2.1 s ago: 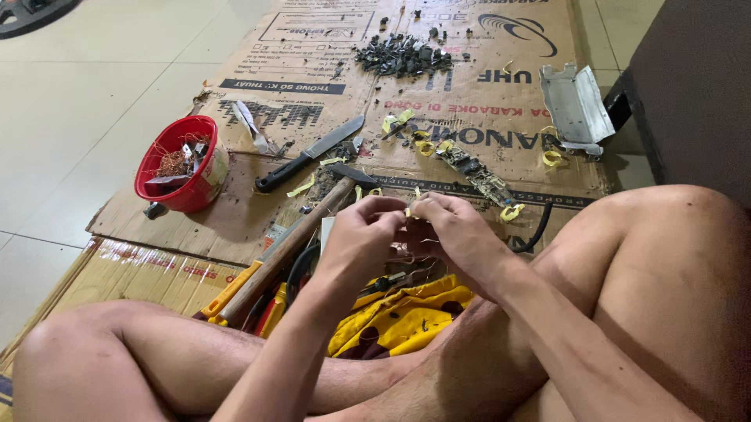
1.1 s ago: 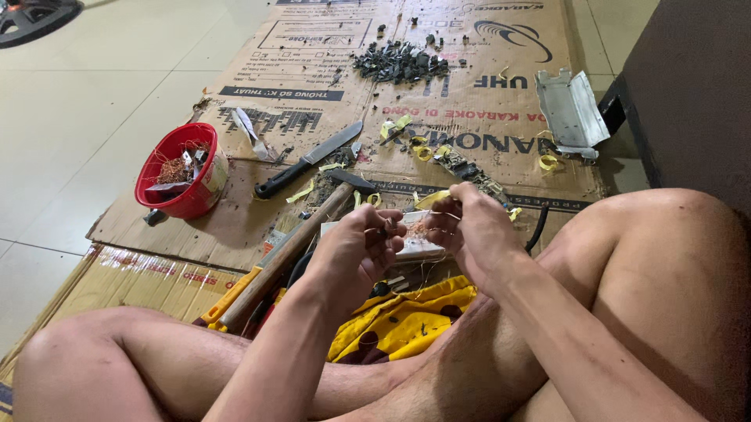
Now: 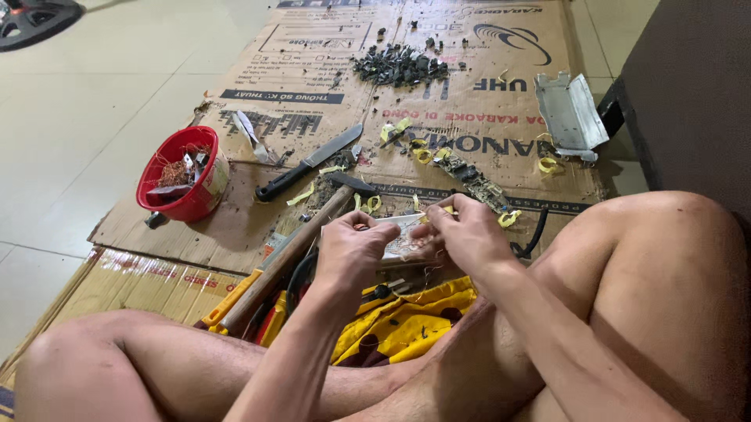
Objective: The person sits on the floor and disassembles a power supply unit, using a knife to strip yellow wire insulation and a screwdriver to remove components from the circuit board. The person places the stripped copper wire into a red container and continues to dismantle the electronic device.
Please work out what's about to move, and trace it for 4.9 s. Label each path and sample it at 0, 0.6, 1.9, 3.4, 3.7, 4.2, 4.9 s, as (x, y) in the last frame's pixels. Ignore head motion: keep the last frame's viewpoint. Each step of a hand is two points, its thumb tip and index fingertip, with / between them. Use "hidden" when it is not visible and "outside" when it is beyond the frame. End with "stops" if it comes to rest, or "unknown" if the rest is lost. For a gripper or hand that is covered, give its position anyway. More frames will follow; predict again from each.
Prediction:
copper wire bundle: (408, 244) (401, 238) (390, 244) (395, 251) (401, 246) (417, 254) (431, 254)
curled yellow insulation tape: (439, 213) (408, 207) hidden (401, 207) (417, 203) (430, 197) (446, 200)
left hand: (403, 232)/(391, 237) (380, 223)/(390, 221) (378, 211)/(377, 226) (376, 205)/(382, 213) (377, 198)/(379, 205) (406, 204)/(386, 214) (423, 213)/(440, 235)
right hand: (426, 208)/(421, 215) (425, 213)/(417, 201) (406, 248)/(399, 241) (401, 220)/(396, 214) (407, 212)/(407, 217) (416, 204)/(418, 207) (450, 195)/(445, 203)

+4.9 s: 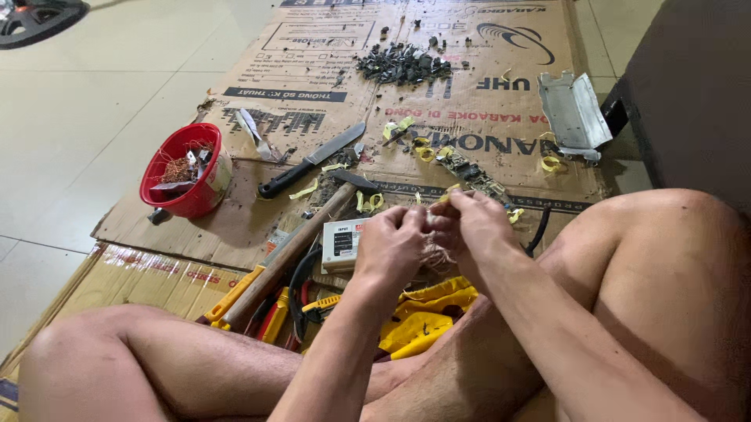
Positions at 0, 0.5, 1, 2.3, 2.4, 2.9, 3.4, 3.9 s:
copper wire bundle: (432, 251) hidden hidden (413, 252) (415, 254) (445, 227) (457, 209) hidden
curled yellow insulation tape: (447, 197) (420, 154) stops
small yellow-taped coil bobbin: hidden hidden hidden hidden hidden (283, 223) (263, 254) (337, 195)
left hand: (424, 209)/(441, 232) (424, 207)/(433, 212) (422, 227)/(431, 232) (404, 221)/(406, 227) (392, 219)/(393, 225) (302, 222)/(297, 226) (260, 249)/(267, 254) (343, 199)/(345, 201)
right hand: (451, 192)/(446, 200) (443, 183)/(438, 179) (399, 210)/(397, 219) (398, 228)/(393, 243) (387, 230)/(398, 260) (456, 191)/(462, 207) (446, 180)/(443, 187) (422, 178)/(418, 163)

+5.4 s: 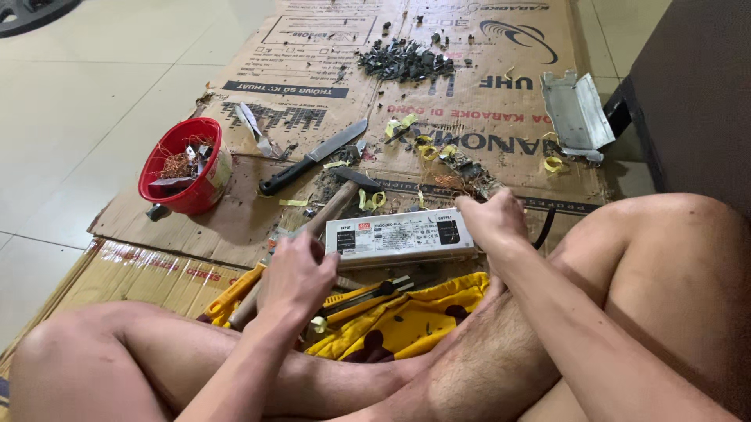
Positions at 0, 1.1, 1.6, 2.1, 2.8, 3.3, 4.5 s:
copper wire bundle: (455, 185) (493, 194) (441, 190) (439, 188) (343, 191) (263, 193) hidden
straight pale yellow tape strip: hidden hidden (419, 302) (390, 327) stops
left hand: (337, 259)/(326, 262) (491, 215)/(483, 183) (411, 256)/(414, 274) (359, 269)/(360, 275) (352, 133)/(364, 163) (256, 185)/(278, 177) (193, 145)/(166, 149)
right hand: (454, 206)/(486, 204) (410, 219)/(404, 224) (490, 174)/(479, 180) (430, 190)/(464, 168) (346, 180)/(348, 188) (324, 135)/(347, 133) (319, 226)/(327, 227)

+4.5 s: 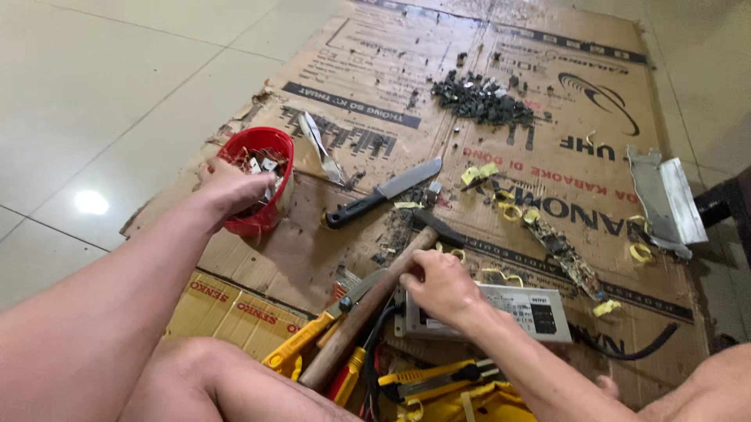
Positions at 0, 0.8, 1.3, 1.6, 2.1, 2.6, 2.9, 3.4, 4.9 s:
long narrow circuit board: (563, 253) (563, 253) (563, 253) (563, 253) (563, 253) (563, 253) (562, 250) (508, 303) (501, 296)
left hand: (264, 162)/(228, 159) (354, 298)/(353, 287) (363, 311)/(352, 288) (334, 312)/(336, 315) (317, 274)/(326, 295) (377, 265)/(364, 267) (414, 354)/(390, 343) (444, 419)/(408, 400) (360, 334)/(343, 334)
right hand: (401, 285)/(403, 283) (381, 369)/(401, 370) (396, 388)/(415, 390) (403, 387)/(412, 384) (408, 373)/(418, 374) (554, 268)/(582, 260) (554, 280)/(577, 278) (534, 333)/(535, 288) (503, 317)/(506, 297)

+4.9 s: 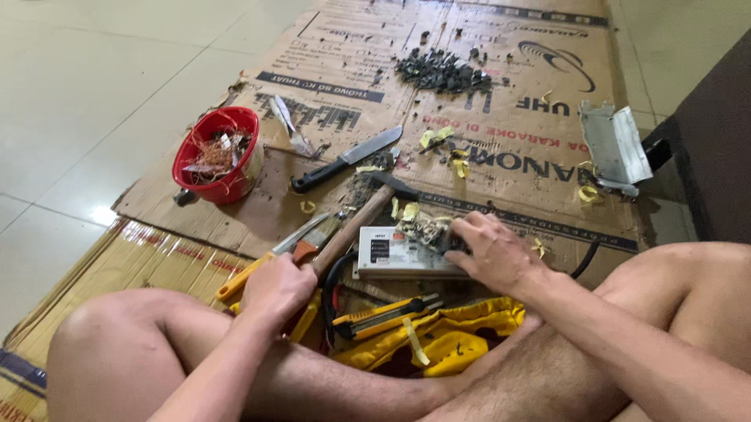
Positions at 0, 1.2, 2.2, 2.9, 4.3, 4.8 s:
long narrow circuit board: (440, 233) (443, 248) (437, 245) (434, 245) stops
left hand: (314, 275)/(304, 281) (298, 266)/(286, 277) (290, 275)/(293, 294) (403, 274)/(401, 270) (415, 296)/(420, 292) (421, 286)/(427, 271)
right hand: (447, 254)/(450, 238) (468, 210)/(465, 206) (450, 263)/(448, 239) (438, 261)/(453, 234) (437, 265)/(436, 235) (439, 263)/(435, 236)

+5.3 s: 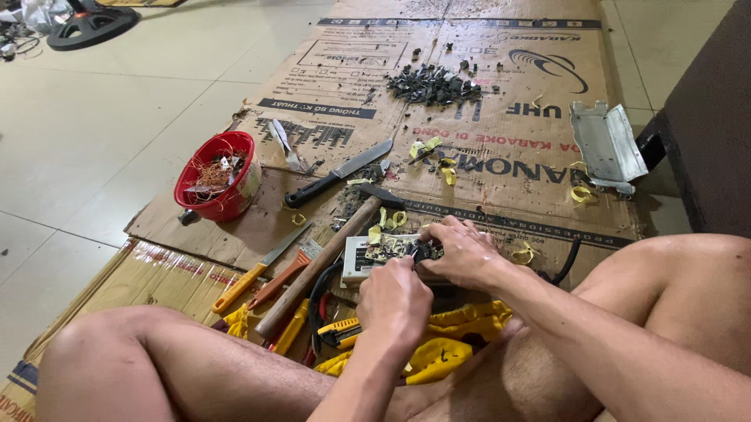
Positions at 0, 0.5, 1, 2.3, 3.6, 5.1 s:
long narrow circuit board: (412, 249) (416, 248) (415, 250) (412, 244) (407, 241) (431, 276)
small screwdriver: (411, 258) (396, 248) (381, 238) hidden (395, 232) (385, 235)
left hand: (400, 284)/(412, 264) (415, 271)/(410, 259) (389, 253)/(384, 240) (405, 273)/(413, 271) (398, 267)/(414, 249) (420, 254)/(414, 250)
right hand: (425, 264)/(421, 242) (422, 265)/(420, 242) (418, 265)/(421, 241) (416, 260)/(424, 240) (408, 252)/(410, 241) (425, 228)/(425, 223)

